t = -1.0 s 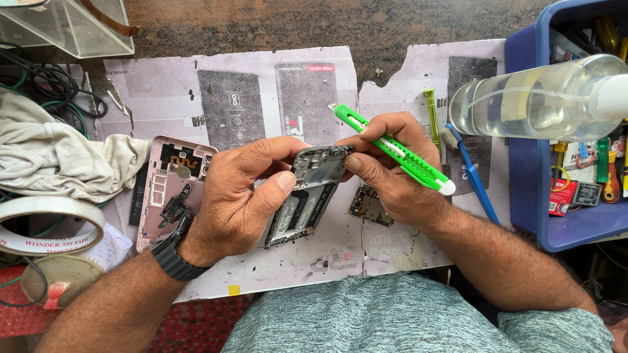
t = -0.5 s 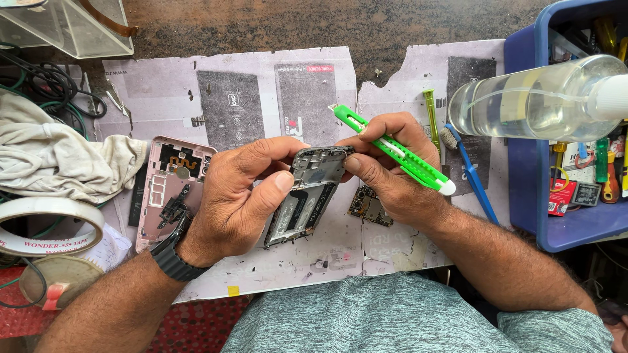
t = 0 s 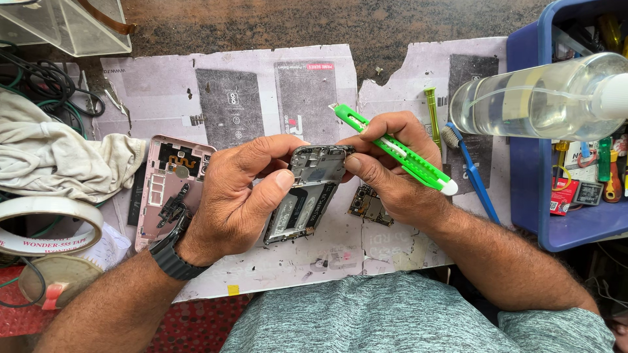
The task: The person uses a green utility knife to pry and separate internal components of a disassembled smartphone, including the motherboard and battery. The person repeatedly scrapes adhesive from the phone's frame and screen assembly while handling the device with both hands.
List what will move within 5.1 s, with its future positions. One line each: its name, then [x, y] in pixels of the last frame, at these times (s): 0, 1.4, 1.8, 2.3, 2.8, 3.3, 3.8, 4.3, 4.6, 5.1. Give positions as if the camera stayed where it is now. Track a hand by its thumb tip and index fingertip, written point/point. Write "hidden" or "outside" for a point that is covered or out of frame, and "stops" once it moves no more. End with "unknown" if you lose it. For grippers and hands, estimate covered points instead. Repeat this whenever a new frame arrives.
cracked smartphone screen and frame assembly: [306, 193] [311, 168] [257, 166] [238, 157] [234, 156] [258, 175] [265, 176] [236, 144] [246, 142] [295, 135]
green utility knife: [396, 150] [405, 142] [412, 140] [409, 148] [407, 145] [413, 137] [413, 136] [399, 167] [365, 191] [390, 172]
left hand: [285, 176]/[302, 149] [327, 200]/[299, 140] [219, 178]/[288, 115] [176, 159]/[277, 117] [171, 163]/[275, 111] [203, 182]/[305, 127] [215, 187]/[308, 127] [198, 141]/[254, 97] [254, 159]/[246, 110] [285, 174]/[248, 118]
right hand: [356, 161]/[369, 135] [359, 161]/[380, 124] [386, 155]/[387, 122] [383, 162]/[385, 129] [383, 157]/[383, 126] [382, 153]/[385, 119] [382, 153]/[384, 119] [376, 181]/[380, 146] [332, 239]/[342, 179] [339, 191]/[353, 153]

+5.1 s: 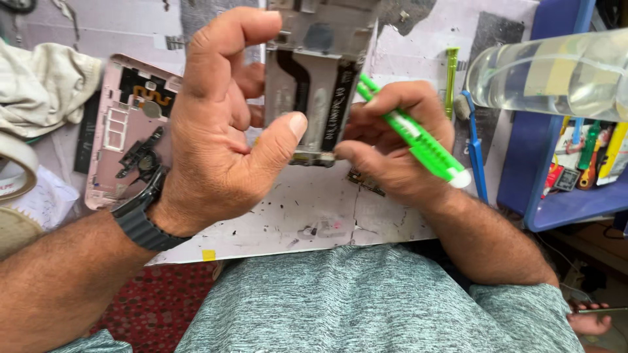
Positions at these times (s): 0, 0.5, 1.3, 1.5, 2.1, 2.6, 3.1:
cracked smartphone screen and frame assembly: [314, 71] [317, 67] [336, 76] [350, 88] [345, 90] [316, 68] [344, 118]
green utility knife: [412, 131] [409, 117] [406, 140] [408, 144] [412, 148] [405, 129] [438, 93]
left hand: [300, 118]/[267, 31] [285, 114]/[291, 68] [290, 132]/[306, 103] [290, 142]/[314, 126] [289, 138]/[310, 125] [293, 125]/[296, 70] [307, 154]/[331, 110]
right hand: [349, 148]/[372, 105] [354, 157]/[382, 94] [341, 150]/[371, 100] [339, 151]/[373, 104] [342, 152]/[375, 107] [354, 145]/[377, 105] [392, 93]/[411, 68]

